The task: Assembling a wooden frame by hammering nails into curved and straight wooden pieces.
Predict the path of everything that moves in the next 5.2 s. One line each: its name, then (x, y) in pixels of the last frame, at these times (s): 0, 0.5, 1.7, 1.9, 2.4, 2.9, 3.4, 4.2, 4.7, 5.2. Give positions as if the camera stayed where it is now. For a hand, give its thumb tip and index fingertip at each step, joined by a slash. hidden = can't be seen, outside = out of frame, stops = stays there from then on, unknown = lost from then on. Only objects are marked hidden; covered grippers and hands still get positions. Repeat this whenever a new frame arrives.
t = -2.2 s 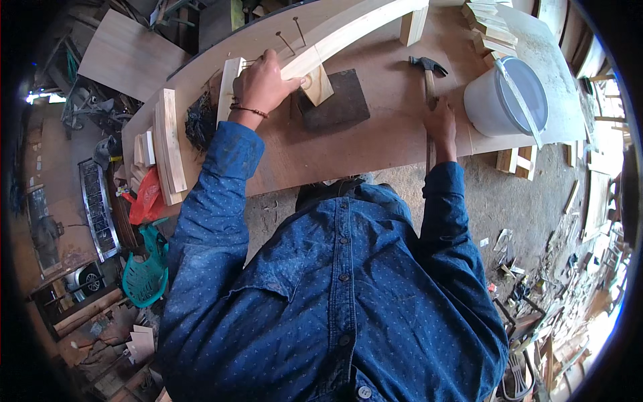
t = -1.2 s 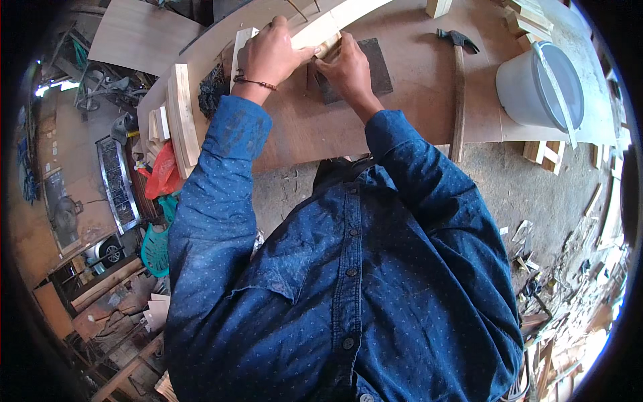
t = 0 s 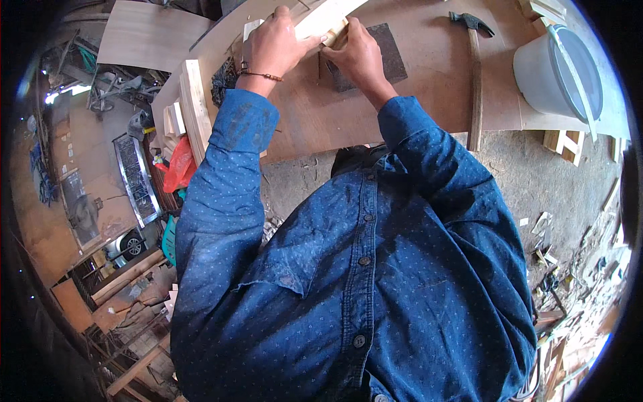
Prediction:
curved wooden piece with nails and attached leg: (344, 7) (343, 5) outside outside outside stops
short wooden block: (336, 34) (334, 34) (341, 39) (346, 44) (346, 44) (352, 42) (349, 43) stops
left hand: (320, 39)/(284, 23) (322, 36)/(284, 21) (326, 41)/(291, 25) (328, 41)/(296, 25) (332, 41)/(303, 26) (331, 41)/(301, 25) (333, 41)/(303, 23) stops
right hand: (324, 47)/(344, 22) (323, 47)/(344, 20) (328, 52)/(347, 26) (332, 54)/(349, 30) (461, 63)/(485, 52) (336, 49)/(353, 30) (334, 49)/(352, 33) (334, 49)/(353, 30) (354, 39)/(375, 17) (358, 24)/(352, 21)

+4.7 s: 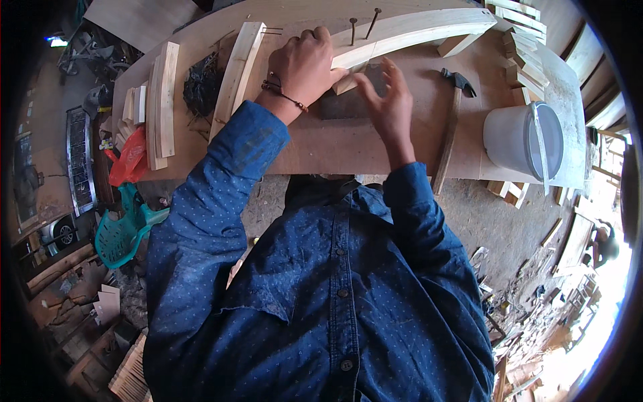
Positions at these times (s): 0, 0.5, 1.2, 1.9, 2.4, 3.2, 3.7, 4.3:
claw hammer with wooden handle: (452, 122) (452, 122) (452, 122) (452, 122) (455, 124) (461, 88) (503, 79) (479, 76)
right hand: (360, 75)/(384, 59) (367, 61)/(359, 56) (368, 59)/(359, 51) (468, 108)/(465, 105) (450, 138)/(448, 136) (480, 172)/(492, 141) (501, 156)/(506, 136) (489, 151)/(497, 130)

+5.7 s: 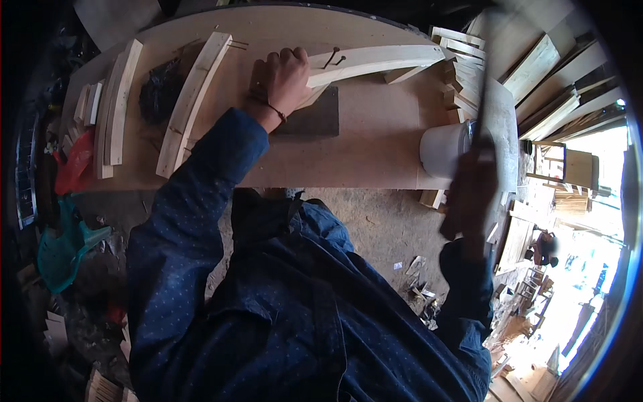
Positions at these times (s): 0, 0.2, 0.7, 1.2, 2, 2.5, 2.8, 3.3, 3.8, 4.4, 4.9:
claw hammer with wooden handle: (486, 106) (607, 211) (609, 207) (597, 156) (347, 174) (314, 139) (324, 134) (306, 158) (394, 153) (385, 146) (385, 146)
curved wooden piece with nails and attached leg: (364, 60) (365, 60) (364, 58) (364, 55) (342, 48) (361, 54) (363, 52) (365, 52) (366, 50) (363, 49) (359, 47)
short wooden block: (313, 96) (313, 96) (313, 96) (313, 96) (313, 96) (313, 96) (313, 96) (313, 96) (313, 96) (320, 79) (319, 78)
left hand: (304, 85)/(294, 59) (303, 85)/(293, 61) (303, 85)/(293, 62) (302, 82)/(291, 53) (288, 70)/(284, 34) (302, 74)/(300, 50) (305, 70)/(304, 44) (304, 71)/(303, 41) (306, 76)/(298, 42) (302, 81)/(294, 44) (300, 78)/(295, 43)
right hand: (477, 164)/(474, 154) (508, 171)/(500, 155) (541, 192)/(533, 164) (545, 171)/(546, 158) (359, 218)/(375, 186) (328, 181)/(331, 150) (333, 178)/(336, 148) (334, 185)/(329, 158) (394, 180)/(402, 165) (295, 86)/(318, 67) (295, 87)/(319, 67)

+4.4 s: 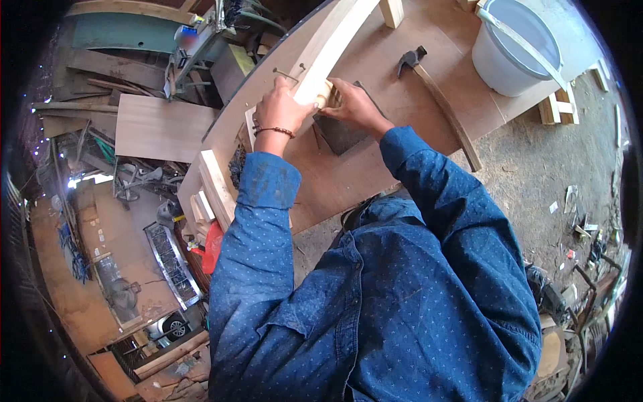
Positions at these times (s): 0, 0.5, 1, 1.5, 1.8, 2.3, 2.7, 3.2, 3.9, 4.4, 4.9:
claw hammer with wooden handle: (440, 98) (440, 98) (440, 98) (440, 98) (440, 98) (440, 98) (440, 98) (444, 94) (397, 34) hidden hidden
curved wooden piece with nails and attached leg: (335, 40) (330, 41) (328, 47) (325, 51) (326, 56) (330, 62) (333, 64) (350, 43) (345, 50) (342, 44) (342, 45)
left hand: (317, 106)/(285, 87) (313, 106)/(284, 86) (311, 109)/(283, 83) (309, 111)/(279, 89) (311, 112)/(276, 90) (314, 108)/(286, 89) (318, 106)/(292, 89) (322, 104)/(300, 91) (327, 95)/(306, 86) stops
right hand: (321, 111)/(327, 81) (321, 111)/(326, 80) (319, 113)/(324, 83) (319, 112)/(324, 83) (319, 113)/(325, 84) (321, 113)/(328, 84) (323, 113)/(331, 83) (450, 126)/(463, 105) (439, 162)/(452, 143) (477, 149)/(476, 112) (480, 129)/(492, 95)

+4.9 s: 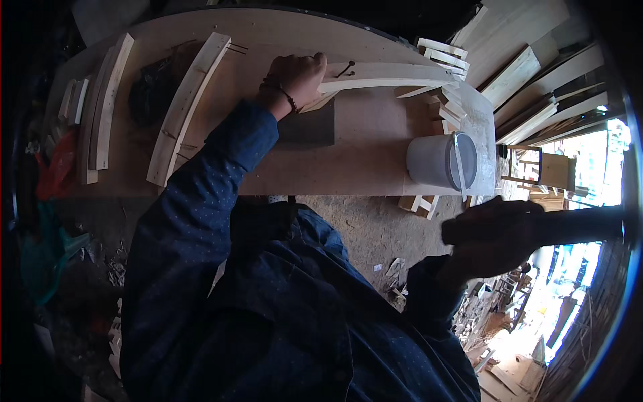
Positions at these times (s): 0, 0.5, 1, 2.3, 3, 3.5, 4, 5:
claw hammer with wooden handle: (583, 225) (583, 225) (575, 170) (395, 132) (372, 163) (387, 169) (422, 154) (399, 180)
curved wooden piece with nails and attached leg: (374, 75) (367, 58) (370, 65) (380, 79) (377, 78) (379, 82) (376, 82) (372, 81)
left hand: (317, 87)/(310, 69) (308, 83)/(298, 62) (311, 87)/(304, 62) (322, 89)/(316, 70) (312, 94)/(307, 65) (310, 92)/(314, 65) (318, 91)/(309, 63) (322, 95)/(306, 75)
right hand: (466, 203)/(473, 192) (464, 204)/(461, 193) (484, 197)/(475, 182) (387, 187)/(395, 193) (375, 169)/(360, 168) (378, 182)/(377, 170) (402, 182)/(411, 172) (388, 193)/(385, 184)

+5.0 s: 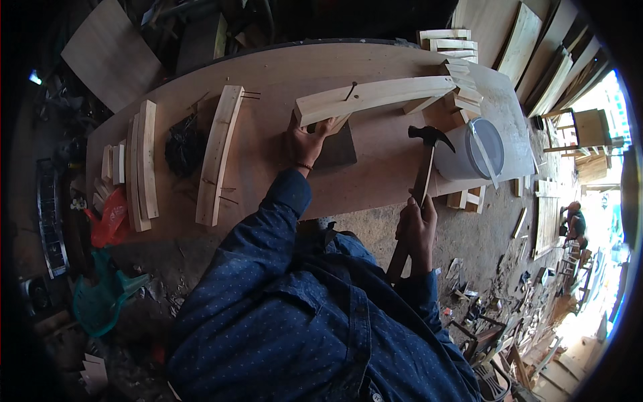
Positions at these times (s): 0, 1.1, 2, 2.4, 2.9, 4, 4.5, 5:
claw hammer with wooden handle: (422, 183) (409, 191) (406, 204) (407, 205) (438, 167) (409, 208) (395, 198) (363, 136)
curved wooden piece with nails and attached leg: (374, 94) (371, 95) (369, 91) (369, 93) (381, 111) (378, 91) (374, 99) (367, 122)
short wooden block: (337, 123) (337, 125) (335, 123) (333, 127) hidden (347, 138) stops
left hand: (332, 120)/(314, 105) (330, 122)/(315, 109) (324, 115)/(312, 109) (323, 124)/(314, 114) (338, 131)/(331, 103) (327, 111)/(317, 88) (318, 117)/(311, 92) (304, 134)/(304, 108)
right hand: (412, 198)/(409, 190) (402, 201)/(401, 202) (402, 208)/(399, 209) (402, 210)/(400, 214) (428, 187)/(428, 184) (400, 217)/(399, 220) (395, 207)/(388, 206) (375, 129)/(368, 135)

